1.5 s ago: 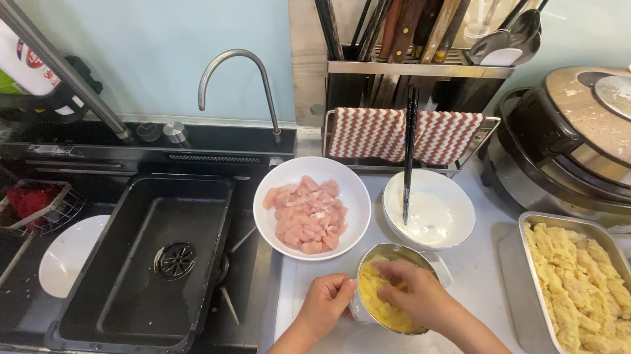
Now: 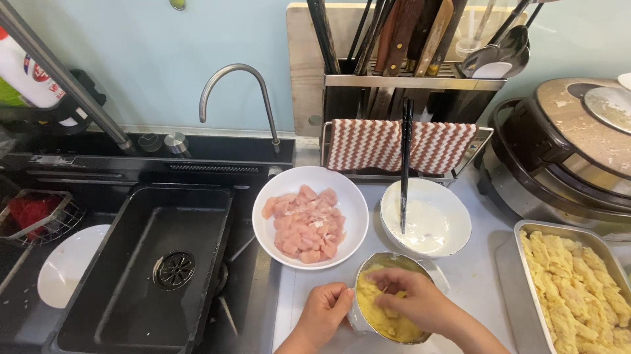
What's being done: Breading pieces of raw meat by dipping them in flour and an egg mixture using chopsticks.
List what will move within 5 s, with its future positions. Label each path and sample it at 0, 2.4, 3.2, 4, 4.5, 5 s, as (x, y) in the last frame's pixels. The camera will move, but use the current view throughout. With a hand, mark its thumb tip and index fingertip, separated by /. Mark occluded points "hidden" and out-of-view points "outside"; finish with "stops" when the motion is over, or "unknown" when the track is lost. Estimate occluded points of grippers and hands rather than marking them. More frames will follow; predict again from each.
pair of black chopsticks: (405, 165) (405, 165) (405, 165) (431, 183) (491, 216) (534, 220)
right hand: (380, 303)/(369, 282) (452, 278)/(448, 281) (407, 289)/(396, 283) (419, 177)/(431, 194) (456, 214)/(456, 218) (549, 190)/(511, 212)

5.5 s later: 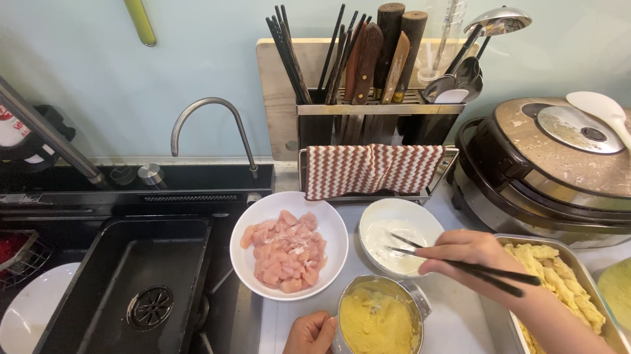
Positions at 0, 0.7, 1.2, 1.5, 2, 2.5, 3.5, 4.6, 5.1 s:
pair of black chopsticks: (461, 265) (520, 232) (558, 237) (560, 237) (569, 236) (558, 234) (553, 239) stops
strip of raw meat: hidden (408, 218) (424, 217) (429, 211) (433, 207) (430, 224) (438, 225) (430, 226) (435, 230)
right hand: (423, 268)/(418, 251) (542, 210)/(506, 224) (578, 210)/(535, 226) (580, 208)/(537, 226) (597, 208)/(549, 225) (567, 201)/(531, 224) (564, 209)/(526, 231) (551, 209)/(514, 234) (562, 209)/(524, 232)

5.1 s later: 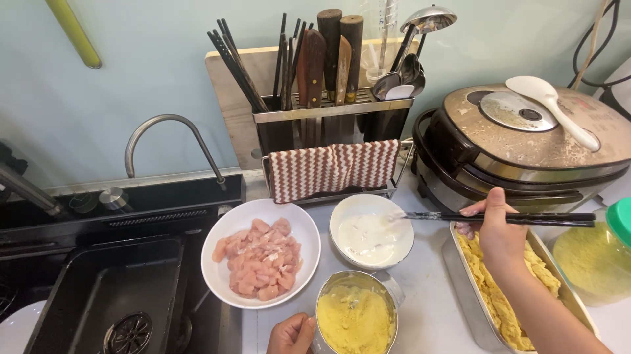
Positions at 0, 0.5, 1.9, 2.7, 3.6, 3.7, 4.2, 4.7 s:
pair of black chopsticks: (497, 217) (468, 242) (344, 187) stops
strip of raw meat: (395, 221) (361, 273) (333, 305) (334, 316) hidden hidden hidden hidden
right hand: (501, 188)/(472, 213) (476, 206)/(456, 238) (344, 309)/(342, 328) (335, 329)/(326, 289) (338, 324)/(325, 292) (341, 325)/(328, 303) (335, 321)/(326, 295) (334, 327)/(322, 310)

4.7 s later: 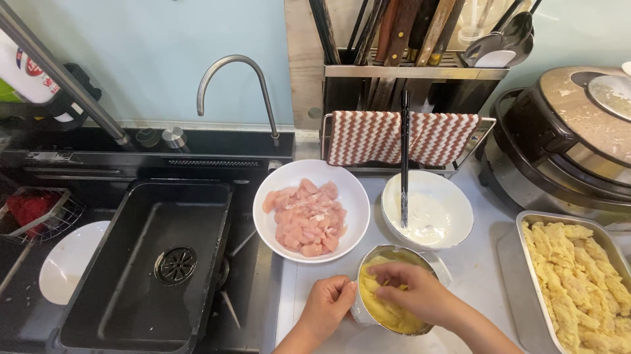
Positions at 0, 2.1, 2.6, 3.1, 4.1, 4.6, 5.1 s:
pair of black chopsticks: (404, 159) (404, 159) (404, 159) (404, 159) (499, 210) (519, 205) (504, 217)
strip of raw meat: hidden (387, 275) outside hidden hidden hidden hidden
right hand: (379, 296)/(368, 278) (389, 286)/(377, 269) (624, 280)/(610, 262) (603, 225)/(588, 220) (477, 207)/(472, 202) (504, 191)/(491, 193) (499, 195)/(479, 205)

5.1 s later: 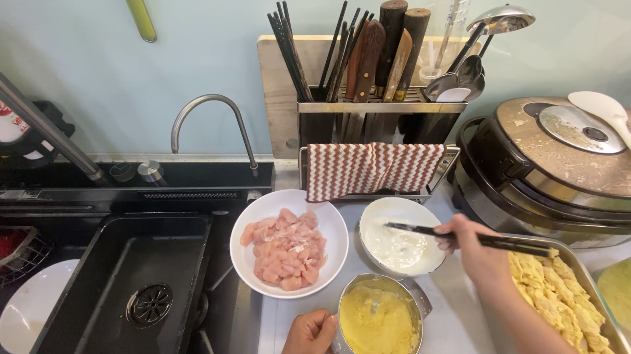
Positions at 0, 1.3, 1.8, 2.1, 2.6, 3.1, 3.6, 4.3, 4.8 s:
pair of black chopsticks: (469, 238) (475, 243) (492, 231) (482, 250) (477, 227) (461, 235) (483, 223) (475, 217) (454, 235)
right hand: (459, 219)/(443, 229) (446, 238)/(442, 236) (498, 205)/(470, 227) (452, 244)/(448, 244) (464, 212)/(451, 218) (450, 218)/(435, 230) (460, 215)/(455, 214) (448, 210)/(443, 208) (425, 238)/(422, 229)

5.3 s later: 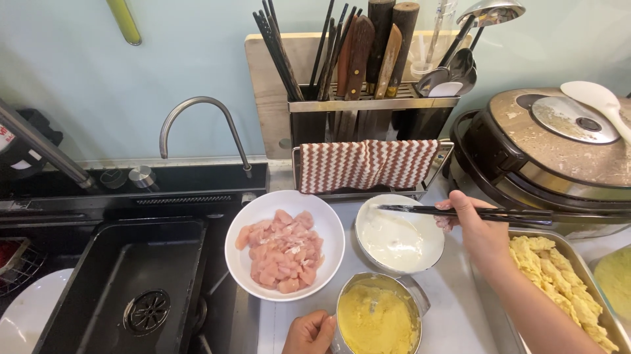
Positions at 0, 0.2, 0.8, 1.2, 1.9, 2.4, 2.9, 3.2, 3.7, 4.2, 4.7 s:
pair of black chopsticks: (465, 212) (470, 212) (451, 242) (475, 227) (460, 273) (491, 224) (448, 225) (460, 218) (494, 220) (453, 284) (510, 229)
small piece of raw meat: hidden hidden hidden (378, 214) (369, 302) (366, 308) stops
small piece of raw meat: hidden hidden hidden hidden hidden hidden (373, 222) (371, 216) (387, 216) (364, 316) (365, 318)
right hand: (456, 193)/(443, 205) (456, 198)/(446, 204) (440, 223)/(423, 231) (485, 201)/(452, 217) (434, 273)/(430, 280) (468, 203)/(458, 230) (430, 212)/(422, 219) (463, 194)/(440, 216) (505, 191)/(472, 216) (433, 270)/(429, 282) (483, 214)/(472, 227)

